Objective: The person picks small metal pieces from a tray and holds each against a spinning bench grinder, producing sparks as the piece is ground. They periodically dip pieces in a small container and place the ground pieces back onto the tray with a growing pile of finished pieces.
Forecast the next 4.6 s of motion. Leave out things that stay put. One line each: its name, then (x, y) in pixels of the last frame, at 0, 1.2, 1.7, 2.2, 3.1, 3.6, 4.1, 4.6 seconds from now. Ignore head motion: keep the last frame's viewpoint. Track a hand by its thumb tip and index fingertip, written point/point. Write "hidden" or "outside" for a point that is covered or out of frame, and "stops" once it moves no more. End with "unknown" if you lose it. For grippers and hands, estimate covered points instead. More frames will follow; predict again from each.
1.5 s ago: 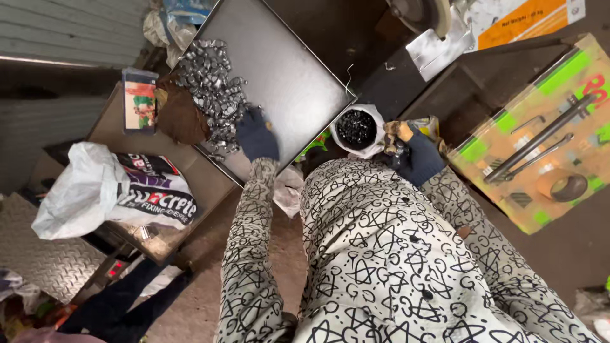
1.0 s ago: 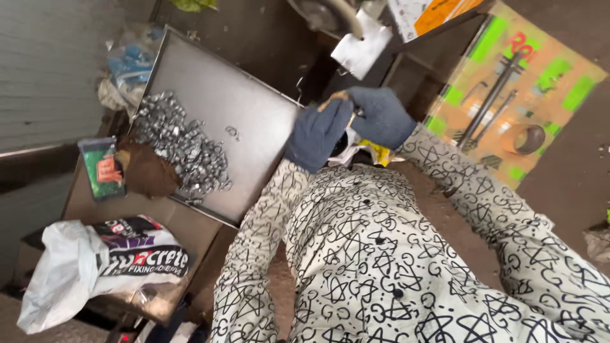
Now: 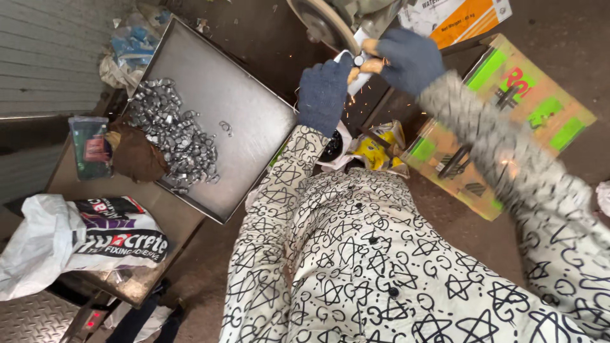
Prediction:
small shiny metal piece: (226, 127) (355, 69) (354, 62) hidden hidden hidden hidden hidden
small shiny metal piece: hidden hidden hidden hidden (349, 75) (358, 61) hidden hidden
left hand: (352, 83)/(352, 63) (337, 84)/(328, 59) (336, 73)/(337, 56) (358, 100)/(353, 79) (342, 83)/(341, 71) (338, 74)/(338, 58) (357, 101)/(352, 89) (219, 91)/(217, 78)
right hand: (368, 64)/(370, 45) (359, 82)/(369, 60) (358, 79)/(368, 64) (380, 90)/(382, 71) (347, 90)/(357, 81) (362, 74)/(368, 57) (387, 87)/(385, 82) (325, 141)/(321, 140)

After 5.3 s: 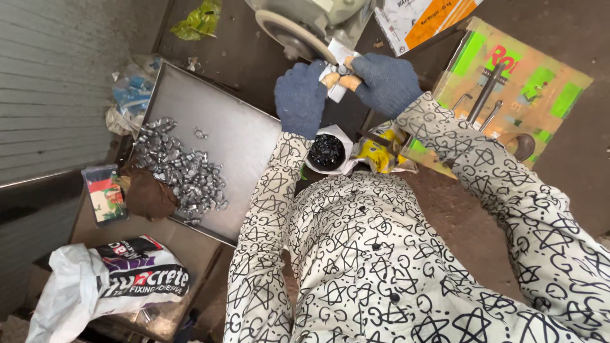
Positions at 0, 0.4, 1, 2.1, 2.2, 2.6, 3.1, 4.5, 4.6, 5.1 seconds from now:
small shiny metal piece: (201, 134) (201, 134) (201, 134) (341, 68) (340, 66) (340, 69) hidden hidden hidden hidden
small shiny metal piece: hidden hidden hidden hidden hidden hidden hidden (212, 150) (212, 150) (267, 116)
left hand: (332, 77)/(321, 68) (328, 82)/(322, 65) (331, 114)/(318, 100) (330, 78)/(320, 69) (326, 75)/(319, 69) (328, 86)/(327, 62) (232, 136)/(212, 127) (335, 83)/(331, 63) (342, 88)/(338, 73) (240, 130)/(234, 122)
right hand: (344, 84)/(351, 67) (349, 79)/(349, 63) (364, 108)/(353, 113) (343, 81)/(350, 64) (342, 80)/(351, 66) (357, 67)/(344, 56) (339, 144)/(344, 134) (352, 67)/(341, 53) (354, 68)/(350, 54) (319, 151)/(317, 147)

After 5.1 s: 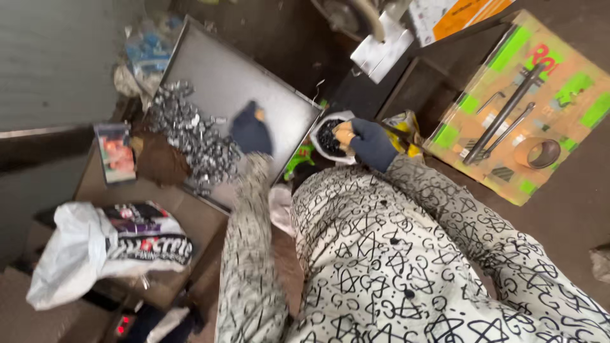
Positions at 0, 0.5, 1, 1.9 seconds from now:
small shiny metal piece: (297, 90) (384, 49) (382, 45) hidden
left hand: (261, 103)/(255, 94) (369, 55)/(362, 39) (362, 64)/(361, 40) (275, 103)/(269, 83)
right hand: (341, 134)/(339, 130) (378, 64)/(390, 46) (385, 58)/(383, 39) (334, 131)/(336, 123)

